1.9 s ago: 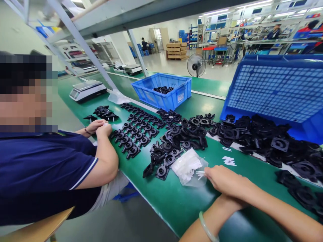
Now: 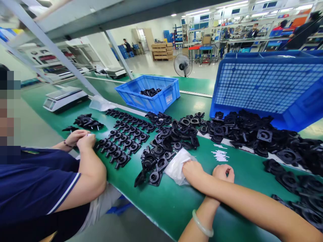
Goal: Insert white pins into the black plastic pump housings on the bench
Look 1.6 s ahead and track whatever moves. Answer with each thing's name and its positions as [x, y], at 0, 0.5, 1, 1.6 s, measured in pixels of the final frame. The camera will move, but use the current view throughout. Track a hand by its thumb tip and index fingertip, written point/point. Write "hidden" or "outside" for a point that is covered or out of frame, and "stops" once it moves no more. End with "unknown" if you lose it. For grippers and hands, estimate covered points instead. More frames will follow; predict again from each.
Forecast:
clear plastic bag of white pins: [179, 167] [182, 168] [185, 170] [185, 170]
small bunch of white pins: hidden hidden [207, 176] [220, 145]

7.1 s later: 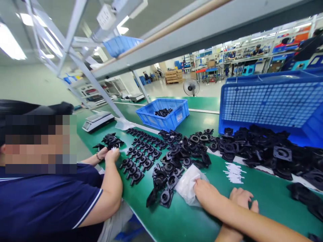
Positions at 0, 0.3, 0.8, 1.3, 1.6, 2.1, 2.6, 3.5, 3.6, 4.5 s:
small bunch of white pins: hidden hidden hidden [211, 186] [233, 164] [235, 164] [236, 161] hidden hidden hidden
right hand: [201, 190]/[195, 189] [198, 186]/[194, 185] [195, 188]/[193, 190] [217, 185]/[220, 191] [237, 165]/[239, 170] [242, 165]/[238, 168] [241, 162]/[238, 163] [244, 173]/[246, 174] [245, 174]/[246, 174] [247, 175]/[249, 176]

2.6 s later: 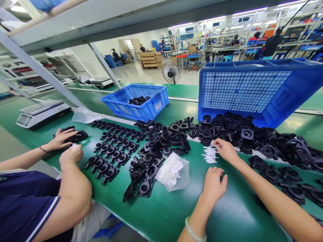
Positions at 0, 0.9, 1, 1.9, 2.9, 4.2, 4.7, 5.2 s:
right hand: [216, 146]/[214, 146] [218, 154]/[220, 155] [219, 155]/[220, 155] [221, 156]/[222, 156] [214, 146]/[211, 147] [204, 144]/[203, 146] unknown

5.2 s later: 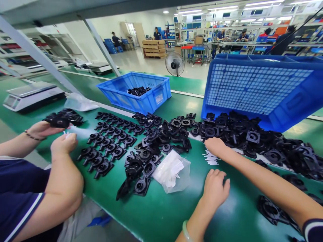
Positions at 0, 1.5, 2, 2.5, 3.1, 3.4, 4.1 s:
white plastic pin: hidden hidden hidden [203, 164] [242, 169] [305, 223] [313, 237]
black plastic pump housing: [269, 209] [269, 209] [269, 209] [269, 209] [269, 209] [269, 209] [248, 189]
left hand: [228, 181]/[227, 178] [228, 181]/[227, 178] [229, 181]/[227, 179] [229, 180]/[229, 173] [227, 180]/[227, 179] [244, 197]/[242, 188] [249, 188]/[243, 188]

